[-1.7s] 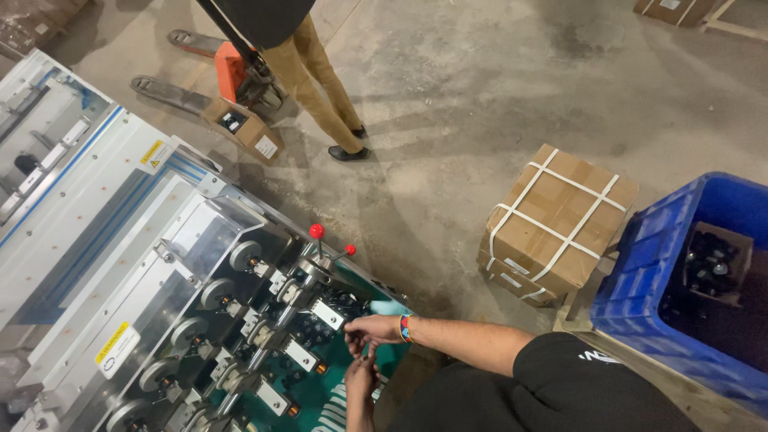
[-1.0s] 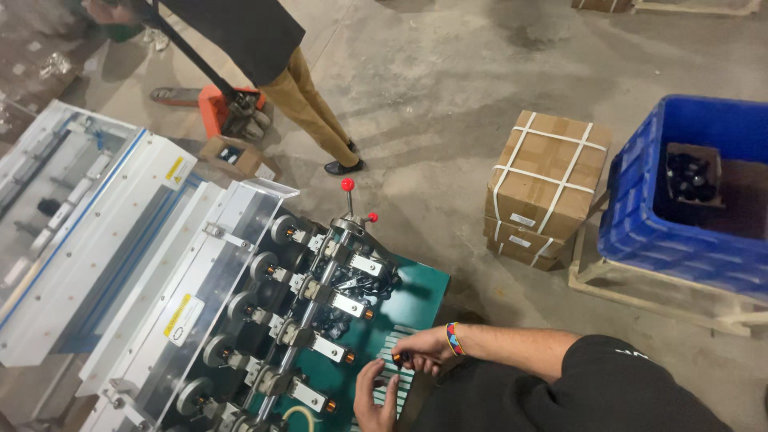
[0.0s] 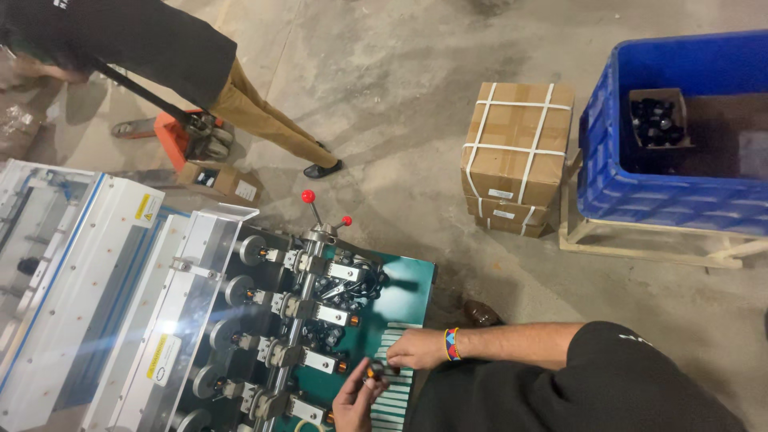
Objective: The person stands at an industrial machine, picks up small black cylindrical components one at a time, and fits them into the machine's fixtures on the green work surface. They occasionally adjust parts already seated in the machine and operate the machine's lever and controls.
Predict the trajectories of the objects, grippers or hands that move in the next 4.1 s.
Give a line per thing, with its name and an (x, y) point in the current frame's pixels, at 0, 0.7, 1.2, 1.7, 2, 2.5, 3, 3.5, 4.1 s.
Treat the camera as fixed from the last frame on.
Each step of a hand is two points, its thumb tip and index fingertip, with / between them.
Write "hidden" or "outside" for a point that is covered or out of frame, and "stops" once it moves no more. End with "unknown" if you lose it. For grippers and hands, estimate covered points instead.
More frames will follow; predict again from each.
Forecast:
black bobbin with copper coil: (373, 373) (384, 368) (415, 415) (382, 393) (376, 387) (381, 413) (384, 421) (393, 370) (406, 315)
white tape strip: hidden hidden (396, 330) (390, 389) (380, 402) (373, 420) (366, 431) (380, 374) (396, 315)
left hand: (380, 372)/(374, 353) (373, 377)/(364, 374) (403, 408)/(393, 409) (382, 401)/(358, 404) (377, 407)/(347, 400) outside/(360, 421) outside/(365, 421) (393, 380)/(357, 368) (371, 316)/(357, 322)
right hand: (390, 366)/(395, 371) (403, 366)/(414, 371) (392, 328)/(380, 320) (389, 381)/(380, 380) (363, 397)/(350, 393) (387, 412)/(386, 409) (362, 428)/(351, 419) (381, 368)/(381, 365) (407, 312)/(401, 310)

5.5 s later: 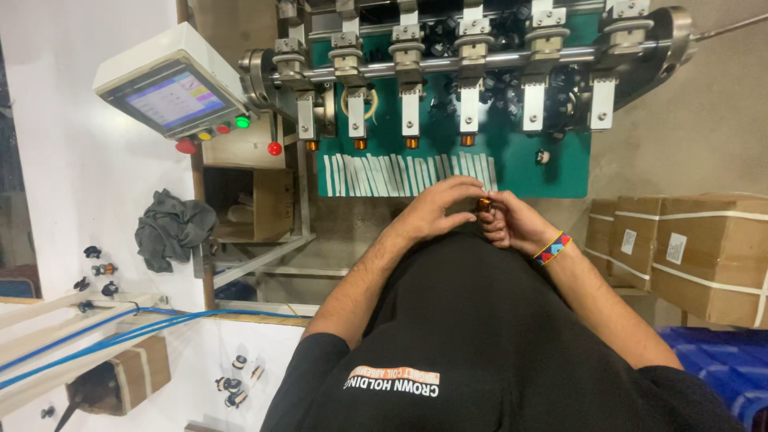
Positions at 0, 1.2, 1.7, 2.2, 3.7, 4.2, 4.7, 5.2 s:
black bobbin with copper coil: (485, 204) (469, 168) (508, 190) (451, 198) (445, 192) (483, 198) (511, 206) (560, 154)
white tape strip: (492, 172) (492, 172) (492, 172) (494, 176) (453, 194) (483, 193) (507, 206) hidden
left hand: (472, 213)/(483, 190) (464, 182)/(462, 155) (498, 204)/(494, 181) (454, 209)/(445, 188) (430, 192)/(446, 182) (474, 214)/(473, 175) (506, 199)/(486, 170) (481, 122)/(476, 118)
right hand: (491, 190)/(495, 216) (493, 219)/(484, 222) (513, 214)/(511, 216) (484, 176)/(488, 156) (460, 191)/(460, 185) (494, 186)/(488, 177) (516, 217)/(506, 192) (555, 157)/(552, 139)

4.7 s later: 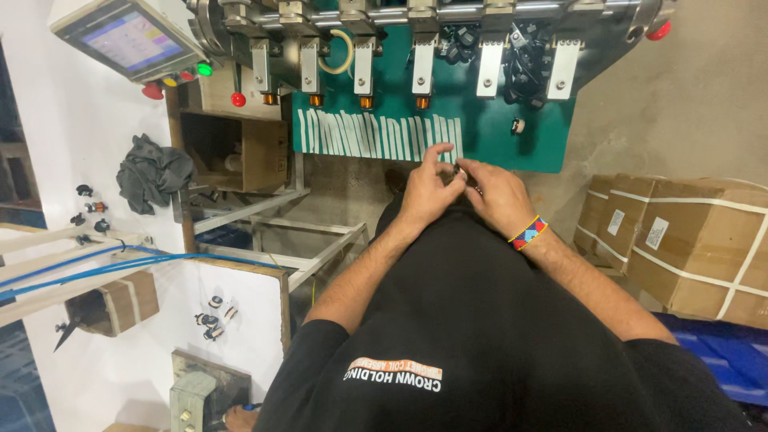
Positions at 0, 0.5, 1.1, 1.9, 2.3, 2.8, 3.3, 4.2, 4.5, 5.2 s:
black bobbin with copper coil: (462, 175) (536, 122) (529, 115) stops
black bobbin with copper coil: (422, 102) (422, 102) (423, 102) (370, 131) (407, 175) (416, 147) (378, 154) (367, 142) (387, 147) (420, 140)
white tape strip: (458, 137) (458, 137) (458, 137) (458, 137) (458, 137) (458, 137) (458, 137) (381, 172) (402, 174) (432, 165)
left hand: (460, 168)/(446, 136) (439, 82)/(438, 77) (411, 125)/(413, 128) (382, 148)/(386, 122) (413, 179)/(422, 159) (419, 158)/(417, 137) (389, 165)/(384, 147) (385, 158)/(381, 125) (395, 163)/(401, 135) (419, 151)/(421, 127)
right hand: (466, 187)/(459, 160) (531, 126)/(531, 106) (438, 114)/(433, 105) (406, 146)/(395, 166) (427, 158)/(429, 160) (421, 179)/(424, 190) (456, 134)/(463, 116) (399, 169)/(402, 151) (407, 150)/(410, 130) (442, 155)/(434, 170)

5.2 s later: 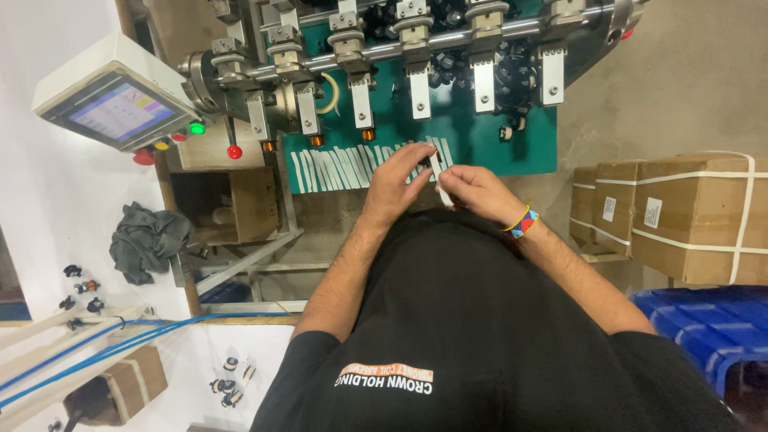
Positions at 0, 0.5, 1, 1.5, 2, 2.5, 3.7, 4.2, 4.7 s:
black bobbin with copper coil: (432, 161) (418, 175) (394, 180) (390, 175) (485, 151) (489, 128) stops
black bobbin with copper coil: (367, 134) (367, 134) (367, 134) (367, 134) (367, 134) (367, 134) (383, 157) (430, 166) (391, 177)
white tape strip: (440, 184) (430, 176) (401, 178) (395, 175) hidden hidden hidden hidden hidden
left hand: (426, 172)/(425, 149) (403, 173)/(418, 166) (393, 196)/(395, 162) (402, 183)/(388, 149) (373, 121)/(357, 110) (342, 141)/(340, 144) (381, 166)/(384, 145) (418, 177)/(417, 156) (395, 186)/(388, 166)
right hand: (448, 172)/(442, 188) (431, 174)/(431, 168) (411, 176)/(412, 166) (406, 178)/(400, 165) (480, 145)/(482, 137) (429, 178)/(427, 165) (403, 190)/(400, 196) (424, 194)/(425, 205) (439, 140)/(440, 128)

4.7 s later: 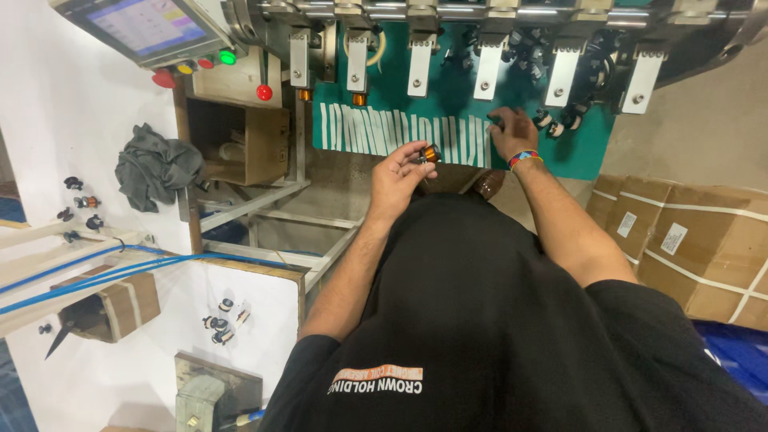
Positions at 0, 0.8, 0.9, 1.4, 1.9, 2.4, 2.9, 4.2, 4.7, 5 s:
black bobbin with copper coil: (430, 154) (437, 155) (438, 157) (454, 155) (461, 166) (467, 173) (516, 140) (519, 134) stops
black bobbin with copper coil: (359, 98) (359, 98) (359, 98) (359, 98) (359, 98) (359, 98) hidden (392, 131) (441, 157) (455, 152)
white tape strip: (487, 144) (434, 180) (437, 184) (465, 158) (465, 165) (470, 170) hidden hidden hidden hidden
left hand: (431, 164)/(427, 141) (429, 168)/(441, 144) (431, 167)/(442, 146) (439, 155)/(453, 143) (458, 178)/(460, 137) (464, 174)/(453, 132) (382, 87)/(373, 73) (390, 148)/(394, 122) (439, 166)/(444, 144) (443, 163)/(443, 139)
right hand: (485, 122)/(488, 108) (444, 156)/(451, 136) (446, 167)/(461, 142) (474, 159)/(476, 153) (491, 150)/(486, 145) (475, 181)/(473, 160) (512, 139)/(514, 121) (419, 150)/(413, 168) (452, 161)/(455, 165) (446, 185)/(441, 190)

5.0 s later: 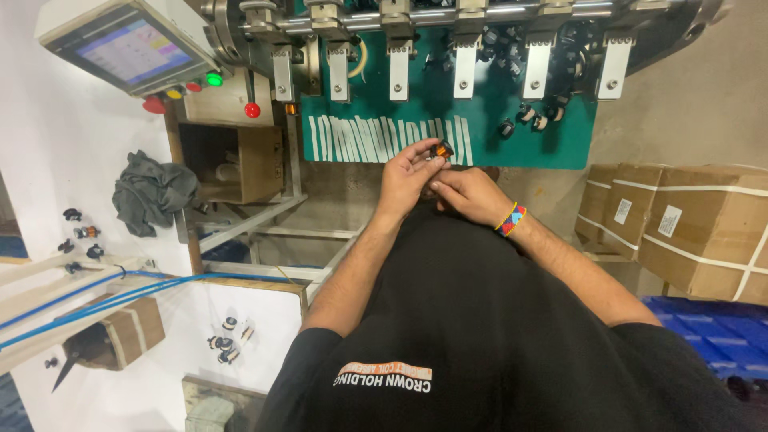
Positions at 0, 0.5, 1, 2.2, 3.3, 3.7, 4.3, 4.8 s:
black bobbin with copper coil: (442, 151) (410, 171) (412, 154) (414, 167) (499, 123) stops
black bobbin with copper coil: (290, 108) (290, 108) (290, 108) (290, 108) (290, 108) (290, 108) (295, 107) (333, 161)
white tape strip: (467, 140) (467, 140) (423, 179) (421, 166) hidden hidden hidden hidden
left hand: (431, 163)/(429, 140) (415, 178)/(408, 155) (415, 172)/(411, 132) (413, 178)/(418, 132) (294, 87)/(274, 78) (303, 96)/(293, 85) (310, 133)/(320, 129) (354, 178)/(357, 151)
right hand: (436, 184)/(432, 190) (460, 121)/(462, 115) (424, 156)/(425, 141) (426, 158)/(429, 153) (486, 132)/(493, 117) (401, 167)/(403, 155) (320, 111)/(320, 110) (367, 144)/(370, 170)

